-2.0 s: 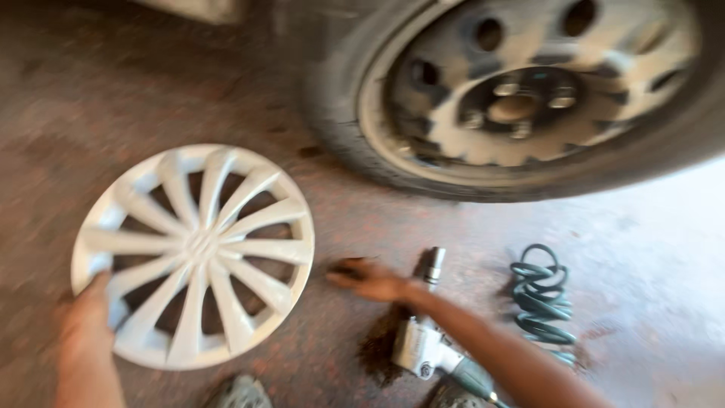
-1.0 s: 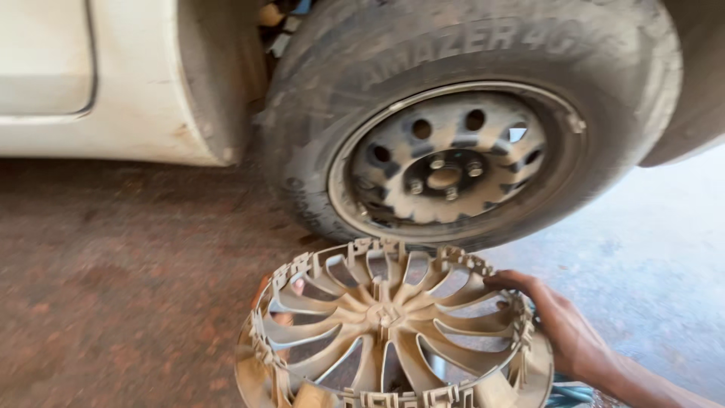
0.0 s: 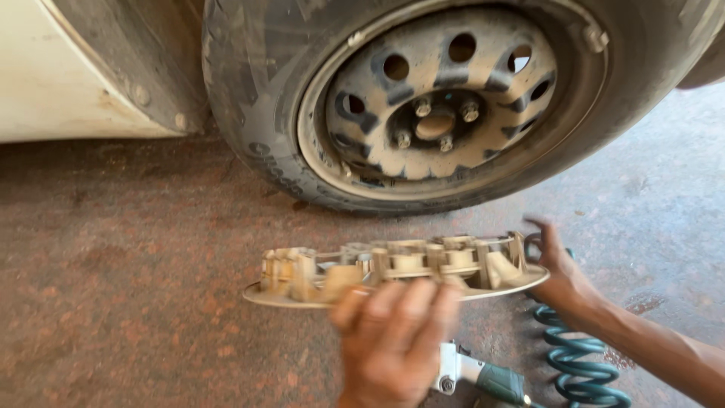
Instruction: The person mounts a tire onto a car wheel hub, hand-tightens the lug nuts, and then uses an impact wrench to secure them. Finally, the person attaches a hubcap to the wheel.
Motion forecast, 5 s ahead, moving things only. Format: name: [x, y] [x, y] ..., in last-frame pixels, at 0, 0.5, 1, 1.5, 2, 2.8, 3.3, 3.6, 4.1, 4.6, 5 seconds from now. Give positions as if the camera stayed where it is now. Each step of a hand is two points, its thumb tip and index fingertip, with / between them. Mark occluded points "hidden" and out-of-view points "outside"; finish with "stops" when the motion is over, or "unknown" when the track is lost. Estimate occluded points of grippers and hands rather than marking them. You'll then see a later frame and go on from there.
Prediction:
silver spoked plastic hubcap: [397, 272] [395, 267] [412, 308] [425, 273] [445, 157] [426, 127] [416, 129] [420, 133] [418, 130] [435, 110] [454, 103]
left hand: [450, 299]/[451, 282] [242, 267]/[217, 259] [322, 283]/[348, 273] [352, 225]/[373, 212] [338, 178]/[374, 173] [382, 148]/[377, 161] [373, 138]/[352, 157] [373, 141]/[328, 137] [383, 133]/[273, 118] [372, 164]/[278, 123] [329, 146]/[293, 127]
right hand: [503, 277]/[519, 219] [497, 286]/[478, 250] [545, 343]/[545, 307] [547, 333]/[549, 282] [554, 218]/[572, 163] [540, 142]/[615, 80] [546, 136]/[613, 75] [568, 111]/[581, 74] [532, 130]/[602, 65] [476, 150]/[616, 80] [490, 141]/[623, 128]

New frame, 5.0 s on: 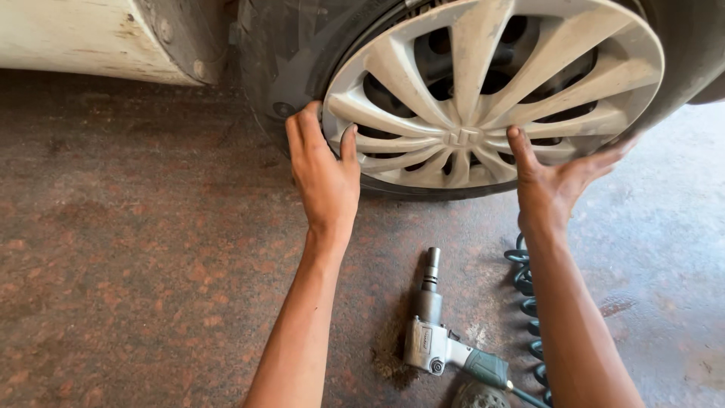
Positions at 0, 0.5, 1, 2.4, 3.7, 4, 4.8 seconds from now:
silver spoked plastic hubcap: [485, 100] [470, 92] [478, 101] [490, 73] [488, 83] [475, 76] [496, 87]
left hand: [355, 131]/[319, 107] [345, 123]/[327, 114] [343, 126]/[321, 113] [457, 162]/[446, 91] [451, 167]/[451, 93] [453, 161]/[450, 87] [464, 135]/[455, 79]
right hand: [510, 143]/[637, 141] [498, 151]/[549, 170] [508, 151]/[558, 164] outside outside outside [411, 116]/[436, 102]

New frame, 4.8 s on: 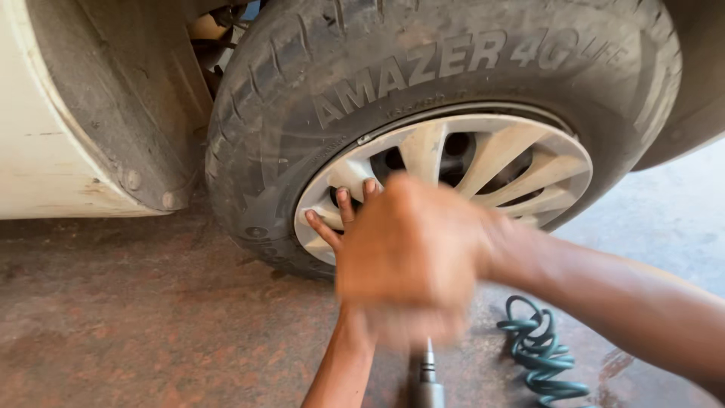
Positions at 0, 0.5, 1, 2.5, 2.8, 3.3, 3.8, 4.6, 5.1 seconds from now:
silver spoked plastic hubcap: [442, 187] [433, 196] [443, 195] [426, 188] [431, 184] [413, 186] [409, 196] stops
left hand: [421, 228]/[403, 182] [441, 261]/[441, 218] [435, 260]/[431, 217] [435, 253]/[427, 214] [426, 259]/[416, 210] [413, 256]/[425, 215] [344, 250]/[414, 244] [315, 261]/[252, 237] [284, 258]/[178, 255]
right hand: [358, 300]/[380, 273] [614, 161]/[656, 115] [578, 143]/[667, 81] [513, 136]/[606, 86] [500, 121]/[603, 67] [464, 219]/[485, 182] [466, 305]/[477, 293] [360, 332]/[369, 321] [261, 304]/[264, 282]

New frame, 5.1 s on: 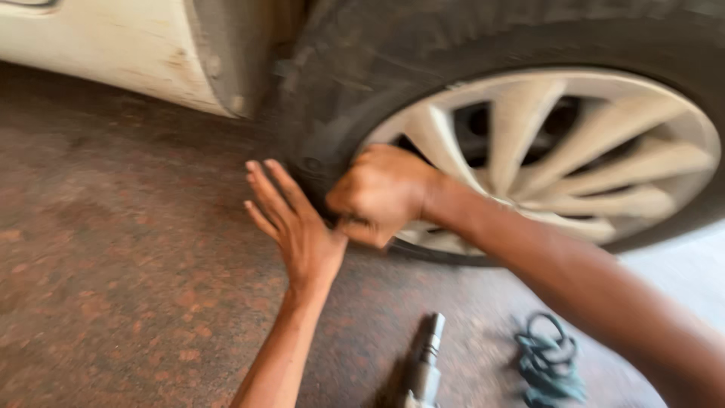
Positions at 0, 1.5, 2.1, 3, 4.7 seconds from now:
left hand: [355, 203]/[264, 162] [388, 227]/[386, 222] [388, 221]/[394, 224] [399, 265]/[402, 271] unknown
right hand: [329, 234]/[337, 213] [468, 151]/[486, 84] [338, 333]/[329, 328] [433, 383]/[434, 352] outside

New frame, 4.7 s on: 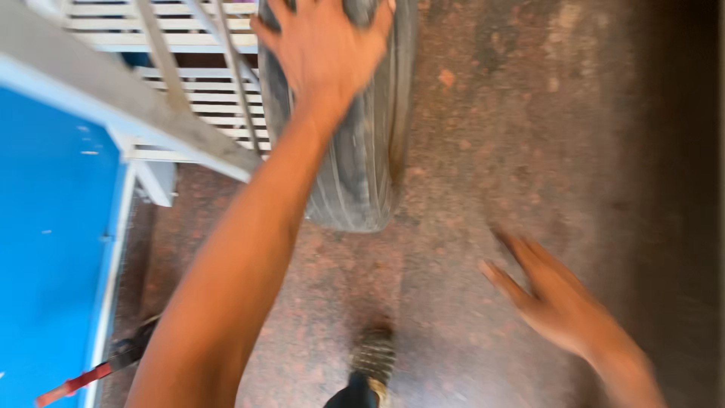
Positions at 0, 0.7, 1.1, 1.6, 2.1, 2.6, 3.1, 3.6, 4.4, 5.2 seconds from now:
worn black tire on steel rim: [340, 102] [153, 73] [298, 386] [275, 357] [253, 265] [208, 360] outside outside [403, 292] [333, 261]
left hand: [384, 9]/outside [151, 114]/outside unknown
right hand: [485, 273]/[498, 230] [235, 115]/[376, 40] outside/[639, 301] [475, 97]/[514, 143] [248, 257]/[344, 185] [221, 313]/[331, 249] outside outside [594, 167]/[525, 210] [384, 192]/[392, 206]

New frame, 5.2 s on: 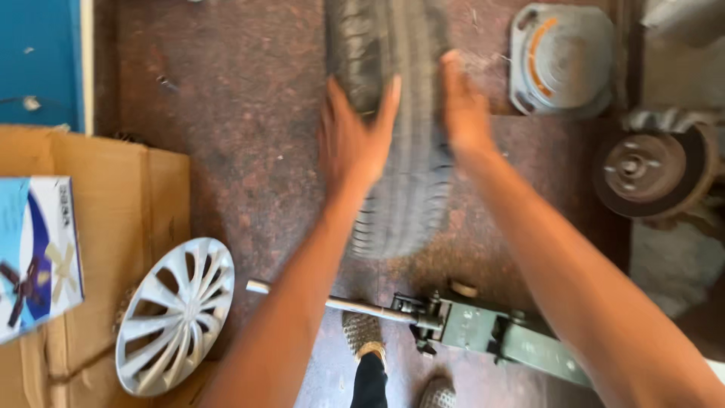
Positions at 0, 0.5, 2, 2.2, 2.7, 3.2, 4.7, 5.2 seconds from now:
worn black tire on steel rim: [391, 119] [371, 155] [370, 96] [363, 113] [365, 120] [366, 117] [407, 129] [361, 134]
left hand: [388, 94]/[330, 85] [392, 206]/[324, 179] [364, 159]/[310, 126] [351, 166]/[312, 144] [334, 162]/[309, 144] [365, 115]/[340, 80] [397, 133]/[374, 67] [348, 153]/[302, 114]
right hand: [442, 69]/[434, 69] [422, 211]/[452, 180] [416, 132]/[436, 110] [422, 140]/[434, 116] [407, 115]/[431, 96] [376, 64]/[377, 29] [408, 159]/[461, 120] [372, 231]/[417, 184]

